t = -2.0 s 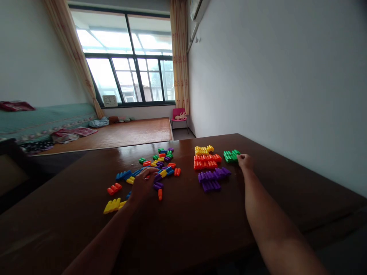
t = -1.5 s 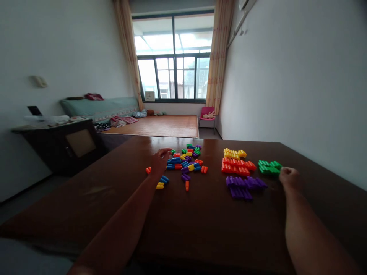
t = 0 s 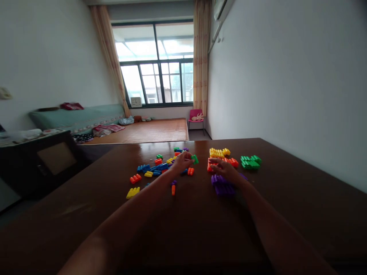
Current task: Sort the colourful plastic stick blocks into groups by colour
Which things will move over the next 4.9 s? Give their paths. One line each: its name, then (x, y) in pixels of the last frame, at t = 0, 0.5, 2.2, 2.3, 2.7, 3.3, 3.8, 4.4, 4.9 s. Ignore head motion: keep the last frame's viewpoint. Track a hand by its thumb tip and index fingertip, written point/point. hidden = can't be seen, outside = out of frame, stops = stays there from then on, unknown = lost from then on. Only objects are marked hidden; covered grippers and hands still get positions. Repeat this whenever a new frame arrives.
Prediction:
green stick block: (195, 159) (209, 164) (255, 159) (255, 159) hidden hidden hidden hidden hidden
green stick block: (159, 157) (159, 157) hidden hidden (187, 152) (227, 152) (259, 162) stops
left hand: (196, 161)/(192, 159) (210, 167)/(205, 164) (165, 158)/(164, 155) (165, 159)/(164, 156) (189, 157)/(189, 147) (210, 166)/(213, 156) (175, 163)/(177, 159) (170, 162)/(172, 160) (188, 186)/(192, 178)
right hand: (211, 167)/(208, 161) (214, 167)/(209, 160) (265, 162)/(264, 157) (265, 161)/(264, 157) (231, 154)/(229, 152) (231, 154)/(231, 153) (264, 163)/(264, 164) (265, 163)/(265, 164) (267, 160)/(267, 158)

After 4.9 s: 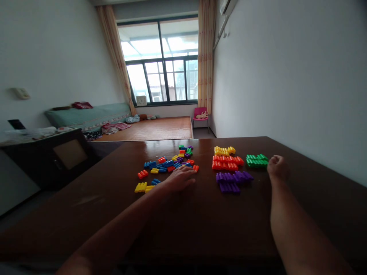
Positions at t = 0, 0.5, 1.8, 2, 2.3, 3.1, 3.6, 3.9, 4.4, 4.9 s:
orange double stick block: (196, 168) (196, 168) (196, 168) (196, 168) (196, 168) (198, 167) (229, 161) (228, 157) hidden hidden
yellow double stick block: (150, 189) (150, 189) (150, 189) (150, 189) (150, 189) (150, 189) (150, 189) (150, 189) (155, 178) (162, 180)
left hand: (193, 182)/(198, 175) (170, 170)/(174, 164) (166, 173)/(170, 170) (167, 173)/(171, 172) (166, 173)/(170, 171) (164, 173)/(169, 172) (164, 173)/(168, 172) (164, 172)/(169, 171) (167, 177)/(173, 176) (171, 181)/(173, 175)
right hand: (274, 159)/(275, 156) (268, 157)/(268, 153) (195, 169)/(195, 166) (195, 170)/(196, 167) (191, 166)/(194, 168) (195, 169)/(195, 166) (226, 162)/(228, 161) (223, 155)/(226, 156) (189, 174)/(187, 170) (180, 176)/(177, 170)

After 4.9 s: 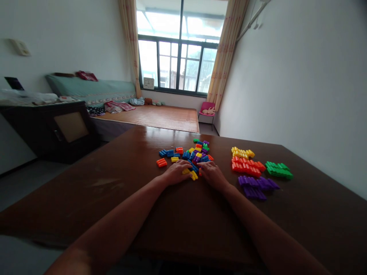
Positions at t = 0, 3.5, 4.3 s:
left hand: (191, 175)/(194, 169) (171, 158)/(173, 154) (184, 159)/(182, 158)
right hand: (201, 171)/(197, 165) (299, 182)/(301, 176) (196, 173)/(193, 162)

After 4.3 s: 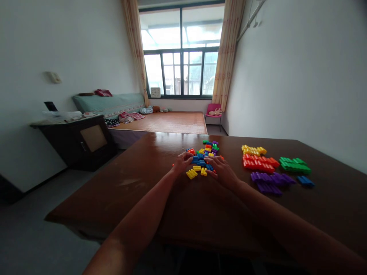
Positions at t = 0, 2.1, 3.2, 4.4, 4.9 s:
blue stick block: hidden (185, 159) (188, 155) (321, 161) (331, 182)
left hand: (195, 158)/(194, 158) (188, 151)/(187, 151) (190, 158)/(189, 152) (198, 162)/(202, 157) (197, 163)/(201, 159)
right hand: (208, 170)/(204, 161) (325, 178)/(327, 179) (322, 173)/(318, 165) (317, 163)/(317, 159) (332, 181)/(337, 184)

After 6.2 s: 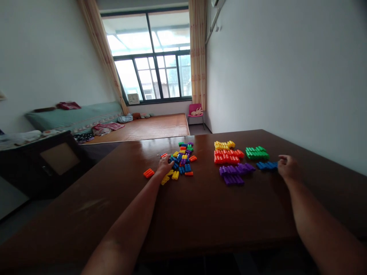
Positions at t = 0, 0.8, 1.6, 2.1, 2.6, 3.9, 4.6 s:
blue stick block: (170, 160) (180, 159) (264, 156) (264, 164) hidden (261, 164) (261, 164)
blue stick block: hidden hidden hidden hidden hidden (202, 165) (277, 157)
left hand: (174, 162)/(173, 157) (189, 159)/(184, 157) (186, 157)/(186, 156) (178, 156)/(178, 156) (173, 159)/(175, 156) (202, 169)/(201, 161) (168, 153)/(168, 150)
right hand: (282, 161)/(279, 157) (216, 157)/(211, 151) (256, 155)/(260, 150) (259, 163)/(266, 162) unknown

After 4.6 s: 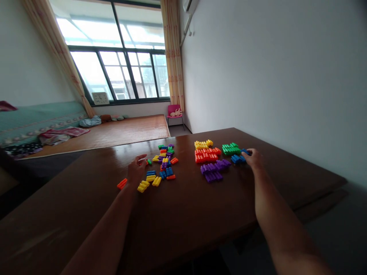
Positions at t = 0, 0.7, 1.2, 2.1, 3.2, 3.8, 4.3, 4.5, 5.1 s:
blue stick block: (247, 152) (243, 155) (241, 158) (241, 158) (241, 158) hidden hidden hidden hidden
blue stick block: (151, 173) (151, 173) (161, 172) (183, 169) (247, 156) hidden hidden hidden hidden

